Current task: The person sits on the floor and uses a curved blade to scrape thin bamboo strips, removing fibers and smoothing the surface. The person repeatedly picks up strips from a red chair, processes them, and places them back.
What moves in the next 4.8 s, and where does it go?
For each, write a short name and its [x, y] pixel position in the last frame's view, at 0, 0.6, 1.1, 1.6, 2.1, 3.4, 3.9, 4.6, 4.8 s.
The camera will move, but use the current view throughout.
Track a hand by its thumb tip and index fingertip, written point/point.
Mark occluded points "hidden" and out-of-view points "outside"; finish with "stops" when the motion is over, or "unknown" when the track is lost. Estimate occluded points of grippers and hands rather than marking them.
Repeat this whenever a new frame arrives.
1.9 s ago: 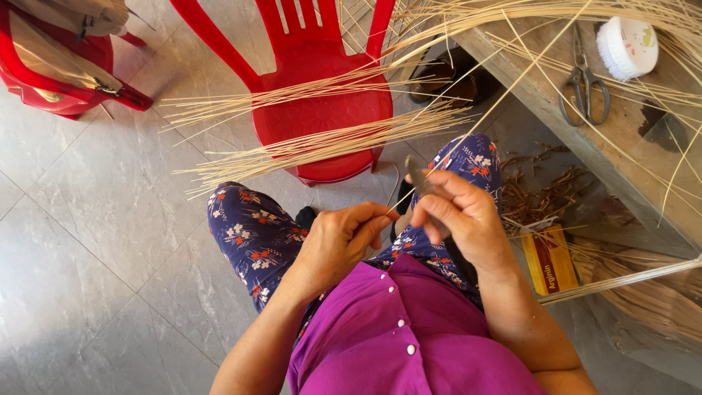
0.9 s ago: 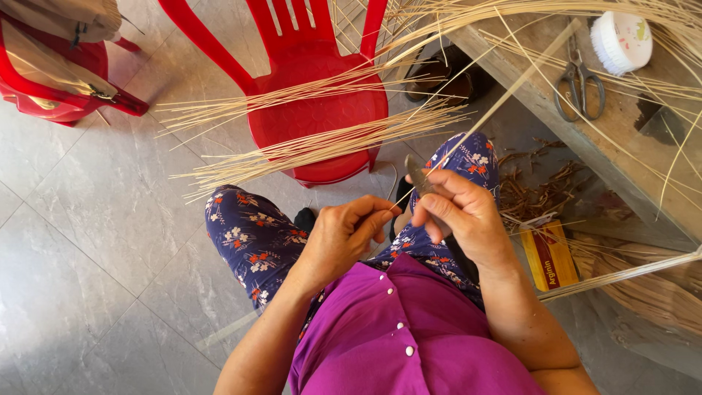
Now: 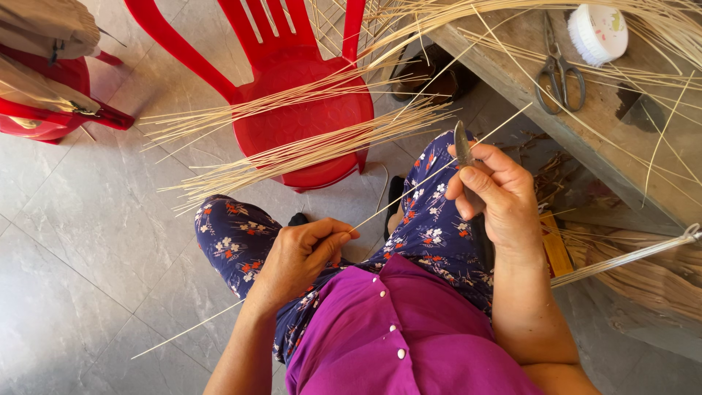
curved knife with black handle: [468, 176] [506, 170] [470, 190] [467, 177] [465, 182] [463, 176] [464, 181] stops
thin bamboo strip: [351, 232] [336, 237] [350, 221] [310, 169] [272, 104] hidden hidden hidden hidden
thin bamboo strip: hidden hidden hidden hidden hidden [308, 144] [302, 128] [274, 140] [278, 164]
left hand: [346, 234]/[354, 235] [334, 239]/[340, 239] [344, 226]/[351, 223] [298, 184]/[299, 179] [267, 104]/[272, 98] [308, 137]/[307, 137] [300, 125]/[297, 126] [270, 140]/[269, 141] [269, 173]/[273, 170]
right hand: [465, 168]/[455, 151] [507, 154]/[499, 137] [471, 179]/[460, 145] [465, 157]/[453, 141] [461, 158]/[444, 144] [459, 154]/[442, 138] [461, 157]/[444, 140] [465, 153]/[448, 136] [464, 156]/[451, 134]

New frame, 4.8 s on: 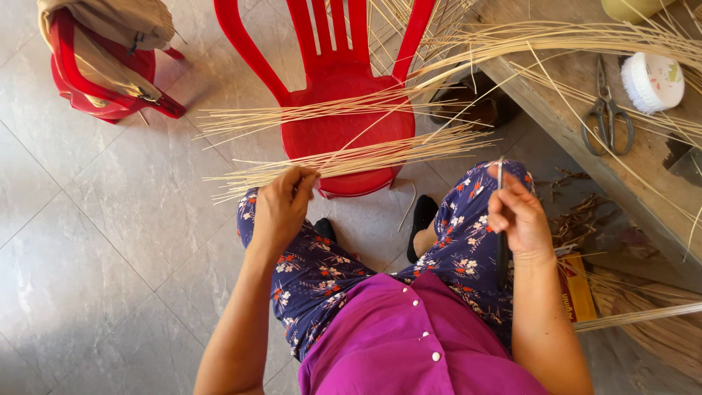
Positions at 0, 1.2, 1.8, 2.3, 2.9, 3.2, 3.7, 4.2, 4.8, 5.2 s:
curved knife with black handle: [501, 214] [448, 226] [481, 215] [534, 206] [599, 216] [572, 220] [461, 241] [483, 233] [548, 221] [624, 229]
thin bamboo strip: [320, 169] [418, 225] [400, 243] [396, 251] [381, 251] [411, 237] [441, 234] [429, 243] [412, 256] [382, 243]
left hand: [311, 177]/[314, 175] [392, 246]/[397, 241] [378, 261]/[380, 252] [373, 266]/[376, 257] [367, 263]/[372, 256] [388, 255]/[397, 254] [412, 255]/[419, 252] [396, 263]/[403, 260] [380, 269]/[386, 264] [359, 261]/[365, 254]
right hand: [503, 186]/[491, 162] [446, 228]/[432, 205] [477, 212]/[462, 197] [536, 200]/[518, 182] [618, 188]/[617, 162] [579, 200]/[572, 167] [461, 243]/[445, 228] [486, 235]/[474, 210] [554, 212]/[539, 192] [654, 209]/[674, 173]

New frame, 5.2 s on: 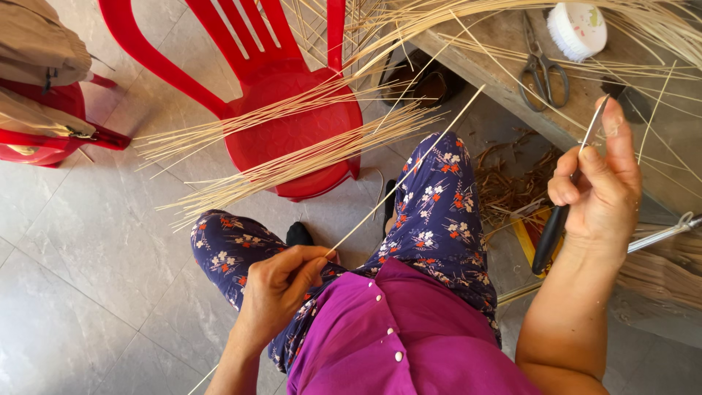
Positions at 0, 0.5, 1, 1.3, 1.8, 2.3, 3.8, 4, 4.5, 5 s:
curved knife with black handle: [571, 181] [438, 221] [430, 214] [450, 202] [493, 184] [525, 176] [402, 217] [401, 215] [449, 190] [403, 221]
thin bamboo strip: [342, 240] [386, 211] [392, 219] [384, 229] [371, 243] [373, 242] [433, 164] [429, 166] [422, 175] [426, 169]
left hand: [322, 262]/[328, 254] [359, 240]/[361, 232] [363, 249]/[365, 240] [358, 256]/[360, 247] [350, 260]/[353, 252] [349, 263]/[351, 253] [357, 231]/[359, 226] [358, 233]/[361, 228] [358, 232]/[360, 228] [360, 229]/[361, 222]
right hand: [594, 156]/[606, 117] [438, 226]/[423, 185] [432, 215]/[419, 189] [452, 202]/[437, 178] [493, 176]/[475, 157] [530, 161]/[516, 139] [403, 221]/[387, 196] [401, 218]/[387, 195] [446, 185]/[432, 158] [404, 226]/[388, 197]

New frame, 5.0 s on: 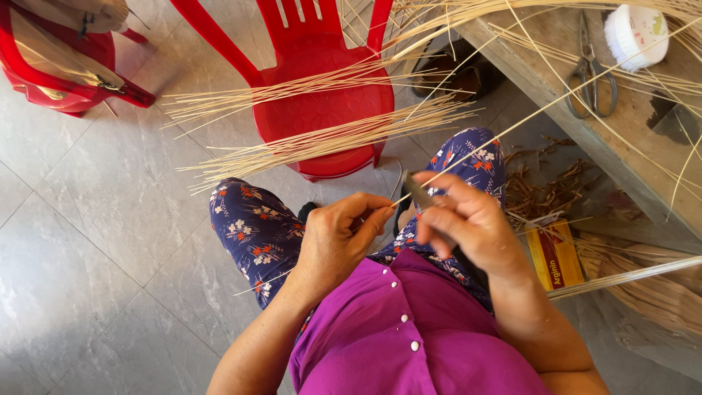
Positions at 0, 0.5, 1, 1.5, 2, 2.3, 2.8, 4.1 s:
curved knife with black handle: [430, 211] [455, 194] [450, 197] [433, 201] [433, 205] [448, 194] [452, 189] [442, 189]
thin bamboo strip: [463, 159] [465, 160] [466, 161] [450, 163] [443, 171] [458, 161] [453, 162] [462, 144]
right hand: [431, 215]/[417, 185] [450, 193]/[437, 179] [448, 196]/[435, 170] [431, 202]/[418, 185] [431, 207]/[417, 184] [447, 193]/[433, 171] [448, 187]/[433, 173] [438, 187]/[424, 170]

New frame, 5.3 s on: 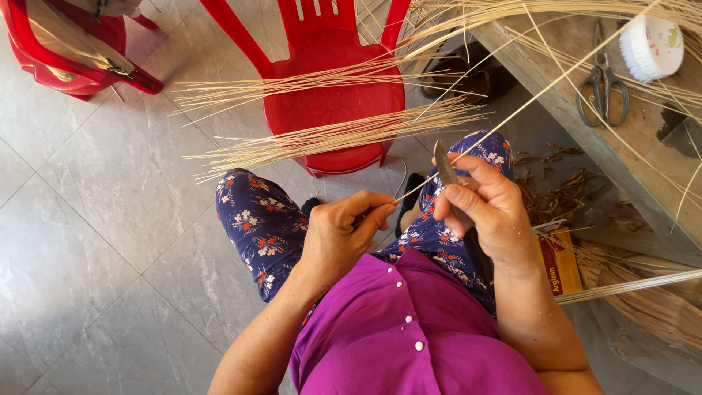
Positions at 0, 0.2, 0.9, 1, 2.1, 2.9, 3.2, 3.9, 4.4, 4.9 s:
curved knife with black handle: [454, 189] [433, 200] [432, 198] [412, 214] [433, 195] [454, 182] [447, 186] [454, 202] [459, 178] [512, 183]
thin bamboo strip: [475, 144] [476, 144] [468, 135] [470, 136] [495, 116] [499, 109] [545, 107] [495, 86] [537, 122] [487, 85]
left hand: [389, 207]/[391, 203] [386, 210]/[391, 201] [382, 208]/[390, 194] [384, 204]/[388, 193] [376, 204]/[375, 204] [377, 202]/[373, 179] [384, 208]/[378, 170] [376, 194]/[383, 170] [375, 196]/[384, 171] [380, 195]/[394, 187]
right hand: [451, 188]/[439, 163] [434, 204]/[421, 175] [427, 202]/[416, 172] [412, 218]/[398, 183] [433, 198]/[420, 166] [454, 182]/[442, 153] [444, 188]/[433, 159] [456, 208]/[445, 149] [452, 185]/[438, 150] [513, 164]/[508, 136]

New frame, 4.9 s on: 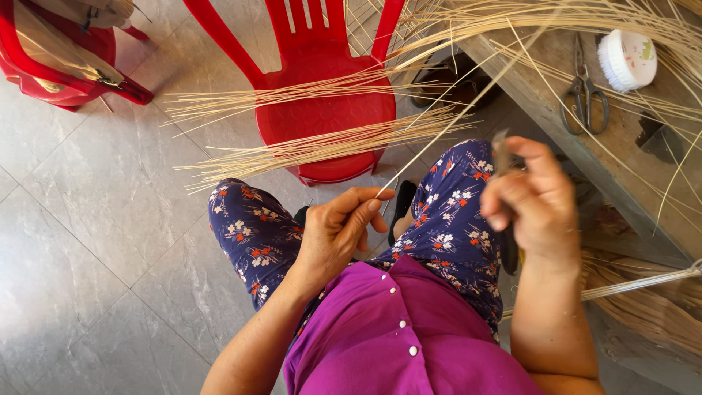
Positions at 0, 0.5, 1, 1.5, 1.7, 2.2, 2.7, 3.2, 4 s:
curved knife with black handle: [503, 192] [422, 205] [469, 182] [435, 211] [420, 218] [420, 214] [417, 217] [491, 184] [485, 187]
thin bamboo strip: [478, 98] [487, 101] [487, 126] [495, 118] [474, 112] [456, 110] [442, 108] [410, 88] [325, 96]
left hand: [376, 204]/[389, 195] [383, 215]/[398, 213] [352, 238]/[364, 237] [360, 231]/[375, 238] [362, 227]/[378, 235] [361, 222]/[380, 235] [368, 223]/[387, 235] [290, 207]/[307, 188] [188, 137]/[197, 134]
right hand: [505, 173]/[499, 146] [421, 208]/[406, 185] [469, 178]/[459, 147] [435, 210]/[419, 171] [418, 220]/[404, 175] [418, 219]/[418, 169] [416, 220]/[408, 181] [497, 155]/[508, 120] [486, 164]/[489, 139]

